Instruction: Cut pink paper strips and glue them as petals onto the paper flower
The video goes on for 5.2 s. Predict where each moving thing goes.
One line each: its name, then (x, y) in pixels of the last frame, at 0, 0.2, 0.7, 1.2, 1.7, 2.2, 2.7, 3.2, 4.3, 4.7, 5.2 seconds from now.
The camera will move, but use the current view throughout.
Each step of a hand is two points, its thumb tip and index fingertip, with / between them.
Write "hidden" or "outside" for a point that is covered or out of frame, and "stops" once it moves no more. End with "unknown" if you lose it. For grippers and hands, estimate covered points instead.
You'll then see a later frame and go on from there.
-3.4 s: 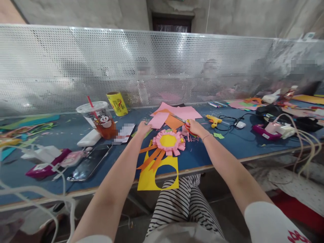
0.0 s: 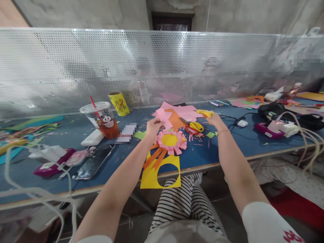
pink paper strip: (164, 118) (162, 118) (160, 116) (162, 115) (163, 115) (163, 116) (164, 117) (163, 117) (163, 117) (164, 117) (170, 119)
yellow hot glue gun: (206, 113) (199, 109) (196, 107) (194, 108) (191, 110) (190, 111) (189, 113) (185, 117) (187, 114) (194, 113) (202, 121)
left hand: (166, 122)/(163, 122) (164, 121)/(161, 122) (163, 119)/(160, 120) (164, 120)/(162, 120) (165, 121)/(163, 121) (164, 121)/(163, 121) (164, 122)/(163, 124) (164, 121)/(164, 124) (164, 121)/(164, 123) (166, 121)/(165, 123) (173, 126)/(171, 128)
right hand: (206, 118)/(204, 116) (201, 117)/(201, 113) (192, 114)/(197, 111) (191, 115)/(195, 112) (188, 117)/(191, 113) (188, 117)/(191, 112) (188, 118)/(192, 113) (187, 122)/(189, 115) (188, 120)/(191, 116) (194, 119)/(199, 114) (178, 122)/(178, 119)

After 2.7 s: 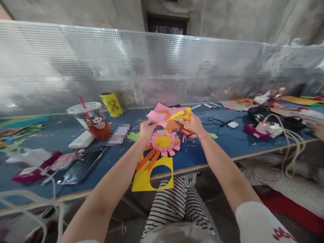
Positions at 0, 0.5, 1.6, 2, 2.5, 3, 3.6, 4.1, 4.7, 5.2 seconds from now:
pink paper strip: (157, 119) (156, 118) (156, 119) (158, 119) (164, 121) (169, 121) (166, 123) stops
yellow hot glue gun: (182, 115) (178, 119) (180, 116) (187, 115) (194, 123) stops
left hand: (157, 124)/(157, 126) (158, 123)/(157, 126) (158, 123)/(157, 125) (159, 123)/(158, 125) (166, 128)/(164, 130) (166, 124)/(165, 126) stops
right hand: (181, 120)/(185, 115) (180, 124)/(182, 117) (181, 122)/(185, 118) (187, 121)/(192, 116) (171, 123)/(171, 121) (171, 123)/(174, 123) (169, 127)/(172, 126) (169, 127)/(172, 125) stops

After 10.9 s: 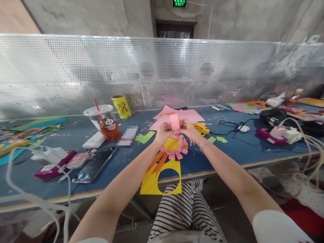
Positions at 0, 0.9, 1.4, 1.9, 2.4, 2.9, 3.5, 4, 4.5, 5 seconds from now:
pink paper strip: (175, 122) (173, 123) (168, 123) (162, 121) stops
yellow hot glue gun: (202, 126) (202, 126) (198, 127) (197, 111) (187, 117) (185, 119) (187, 116) (185, 119) (186, 117) (187, 117)
left hand: (176, 132)/(170, 127) (178, 131)/(174, 127) (173, 128)/(171, 126) (166, 124)/(162, 121) (165, 125)/(164, 124) (166, 125)/(165, 126) (166, 125)/(163, 126) stops
right hand: (178, 131)/(180, 123) (176, 132)/(177, 126) (199, 128)/(201, 125) (200, 121)/(200, 116) (187, 123)/(191, 117) stops

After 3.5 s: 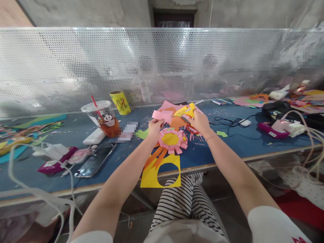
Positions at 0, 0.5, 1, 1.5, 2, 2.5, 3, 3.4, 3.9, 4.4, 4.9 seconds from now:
pink paper strip: (162, 116) (161, 116) (160, 116) (161, 116) (166, 118) (177, 125) (187, 115) (189, 114) (194, 111) (198, 108) (206, 104)
yellow hot glue gun: (186, 111) (184, 113) (185, 112) (186, 111) (200, 118) (194, 121) stops
pink and yellow paper flower: (171, 139) (171, 139) (171, 139) (171, 139) (171, 139) (171, 139) (172, 141) (171, 140) (174, 136) (174, 129) (174, 122)
left hand: (165, 120)/(162, 121) (165, 119)/(162, 120) (164, 118)/(161, 120) (165, 119)/(161, 120) (169, 121)/(166, 121) (177, 128)/(175, 130) (167, 137)/(164, 132) (168, 139)/(165, 129) (169, 129)/(165, 118) unknown
right hand: (186, 117)/(192, 112) (187, 119)/(190, 113) (187, 118)/(191, 113) (187, 118)/(191, 113) (200, 120)/(204, 115) (177, 124)/(178, 123) (189, 114)/(189, 112) (192, 112)/(192, 111) (196, 109)/(197, 108) (201, 106)/(203, 106) (208, 104)/(212, 102)

